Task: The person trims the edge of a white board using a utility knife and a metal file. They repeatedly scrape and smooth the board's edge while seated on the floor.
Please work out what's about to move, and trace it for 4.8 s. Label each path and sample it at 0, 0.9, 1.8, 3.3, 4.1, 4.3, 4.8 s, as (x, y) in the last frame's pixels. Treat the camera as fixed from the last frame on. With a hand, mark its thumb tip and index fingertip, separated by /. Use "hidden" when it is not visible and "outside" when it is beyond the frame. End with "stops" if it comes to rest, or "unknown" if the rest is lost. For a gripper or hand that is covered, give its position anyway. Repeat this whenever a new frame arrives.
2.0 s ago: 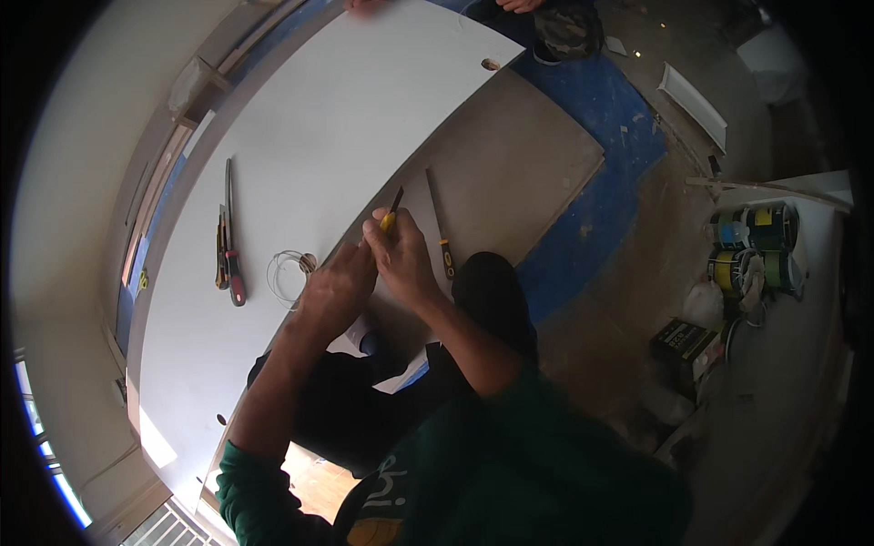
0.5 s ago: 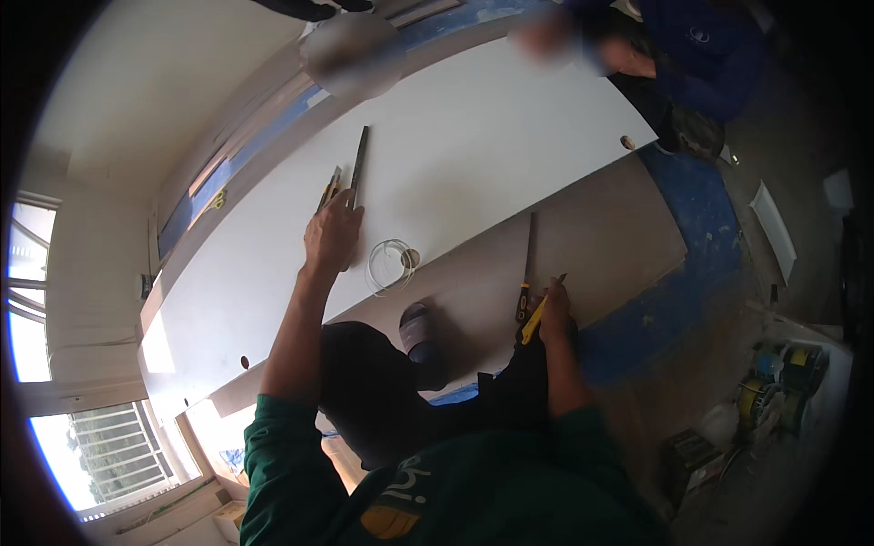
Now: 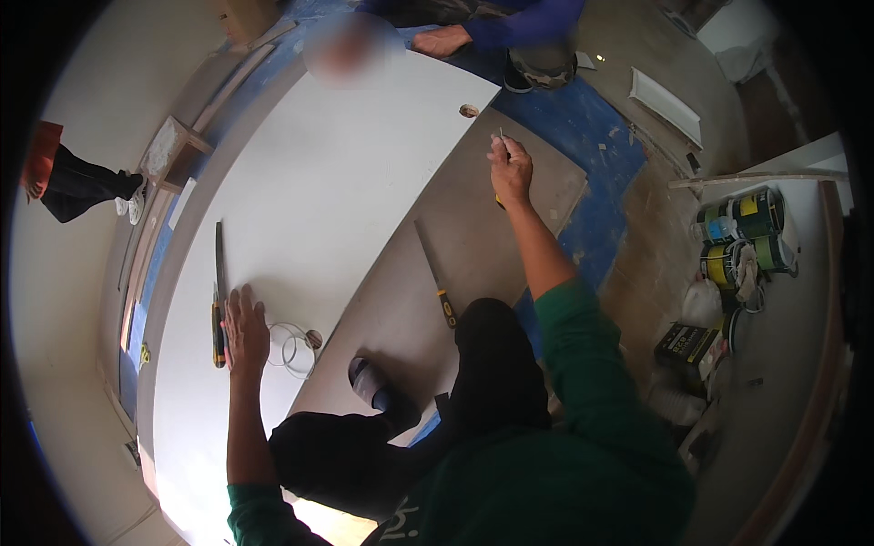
yellow utility knife: (501, 191) (514, 150) (527, 141) (511, 137) (442, 282) hidden hidden
right hand: (498, 142)/(495, 139) (505, 95)/(510, 96) (512, 88)/(516, 88) (509, 88)/(514, 90) (393, 238)/(395, 236) (457, 149)/(459, 149) (504, 89)/(509, 89)

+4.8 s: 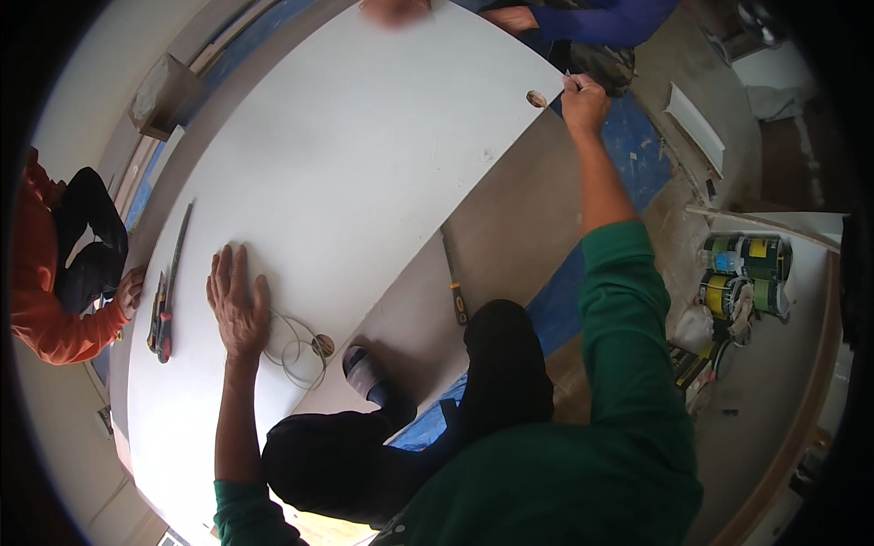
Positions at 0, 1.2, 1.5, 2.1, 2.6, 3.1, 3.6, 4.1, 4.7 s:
yellow utility knife: hidden hidden hidden (425, 360) (493, 273) (545, 198) (580, 145) (461, 315) hidden
right hand: (564, 79)/(568, 80) (565, 82)/(568, 83) (545, 97)/(547, 100) (359, 329)/(359, 325) (442, 221)/(446, 219) (559, 87)/(563, 88) (568, 77)/(572, 78) (401, 263)/(406, 261) (444, 212)/(449, 211)

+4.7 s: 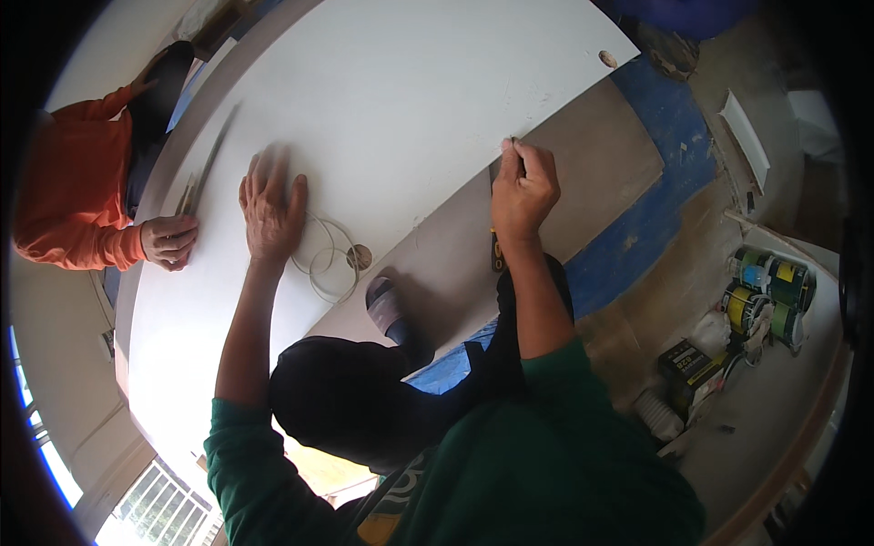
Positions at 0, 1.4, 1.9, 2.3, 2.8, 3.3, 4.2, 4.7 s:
metal file with black and yellow handle: (494, 225) (543, 203) (487, 241) (451, 253) (430, 174) (435, 207) (428, 239) (438, 210)
coiled white edge trim strip: (328, 259) (328, 259) (328, 259) (343, 303) (336, 259) (338, 262) (328, 244) (312, 251)
left hand: (299, 180)/(282, 150) (421, 290)/(392, 231) (419, 306)/(410, 248) (352, 281)/(336, 244) (340, 241)/(323, 231) (342, 240)/(327, 224) (287, 221)/(296, 209) (242, 190)/(246, 170)
right hand: (508, 144)/(513, 144) (536, 241)/(522, 241) (504, 316)/(479, 301) (471, 298)/(471, 289) (451, 241)/(458, 238) (456, 264)/(465, 262) (446, 266)/(456, 266) (450, 261)/(461, 258)

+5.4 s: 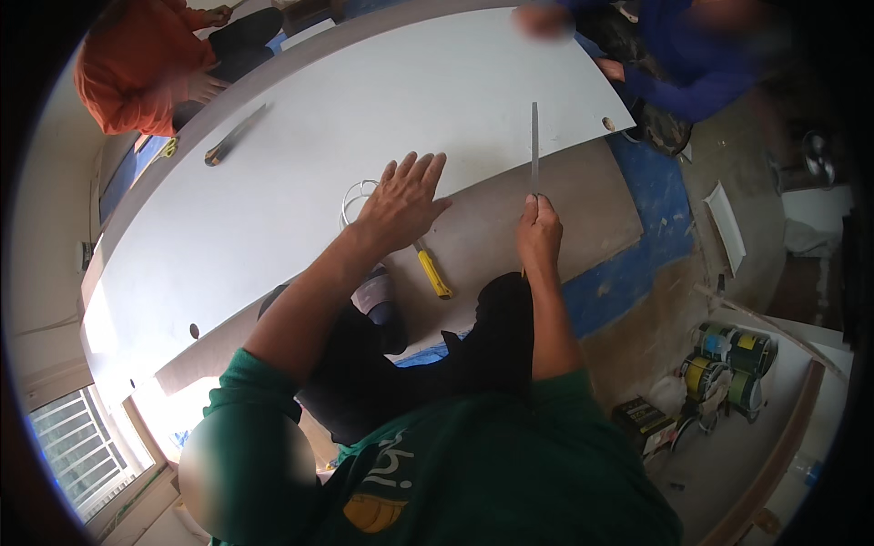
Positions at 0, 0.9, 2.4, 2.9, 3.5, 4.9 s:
metal file with black and yellow handle: (534, 175) (465, 249) (454, 238) (484, 181) (443, 243) (443, 247)
left hand: (435, 198)/(433, 155) (411, 173)/(404, 152) (367, 160)/(345, 126) stops
right hand: (519, 202)/(517, 209) (473, 282)/(475, 275) (470, 258)/(476, 261) (480, 227)/(488, 234) (458, 260)/(466, 267) (455, 264)/(464, 269)

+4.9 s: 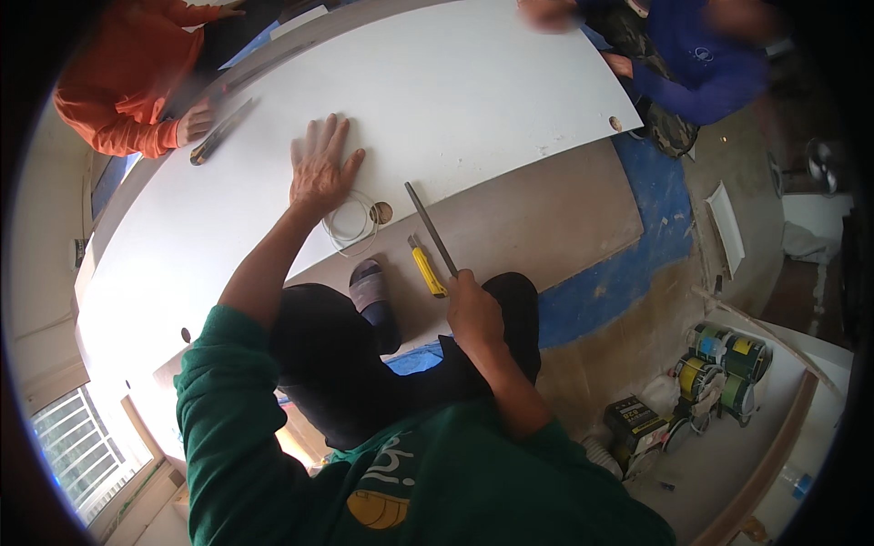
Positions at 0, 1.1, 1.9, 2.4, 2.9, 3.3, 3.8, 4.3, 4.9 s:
metal file with black and yellow handle: (441, 248) (451, 226) (585, 203) (596, 260) (566, 153) (567, 151) (603, 135) (574, 143) (582, 183)
left hand: (360, 151)/(342, 118) (353, 154)/(336, 122) (447, 199)/(445, 157) (564, 207)/(569, 178) (448, 124)/(425, 93) unknown
right hand: (453, 267)/(462, 272) (463, 252)/(473, 259) (555, 222)/(539, 232) (567, 277)/(545, 279) (548, 187)/(551, 198) (556, 188)/(557, 197) (573, 177)/(576, 188) (548, 187)/(550, 198) (567, 204)/(567, 215)

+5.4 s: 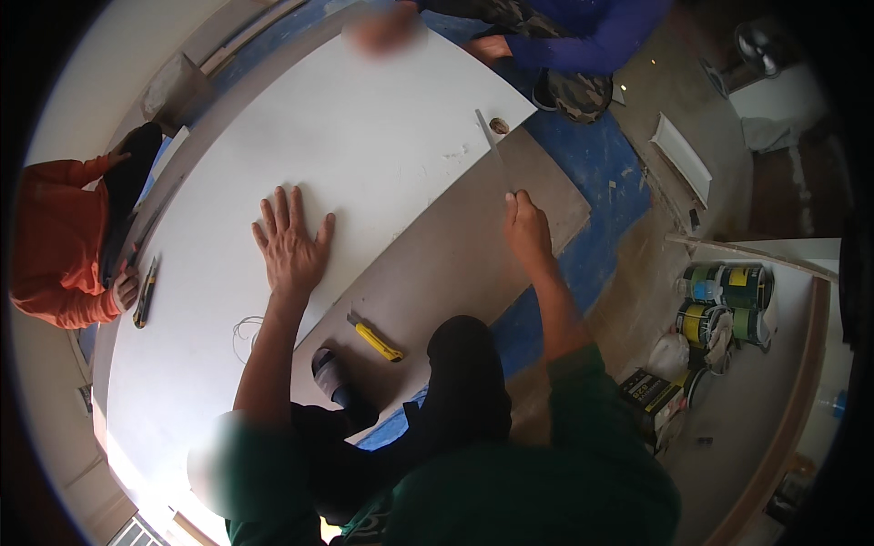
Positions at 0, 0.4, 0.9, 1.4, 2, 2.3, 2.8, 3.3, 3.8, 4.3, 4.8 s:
yellow utility knife: (374, 337) (374, 337) (374, 337) (374, 337) (369, 326) (412, 380) (529, 396) (512, 355) (507, 165) (525, 153) hidden
metal file with black and yellow handle: (503, 171) (520, 153) (561, 138) (464, 258) (444, 265) stops
right hand: (512, 193)/(517, 202) (531, 175)/(532, 185) (553, 159)/(550, 168) (453, 267)/(464, 261) (371, 325)/(372, 314) (423, 311)/(412, 310) (563, 264)/(550, 242) (533, 277)/(538, 264) (535, 146)/(541, 148) (548, 115)/(556, 116) (431, 217)/(436, 218)

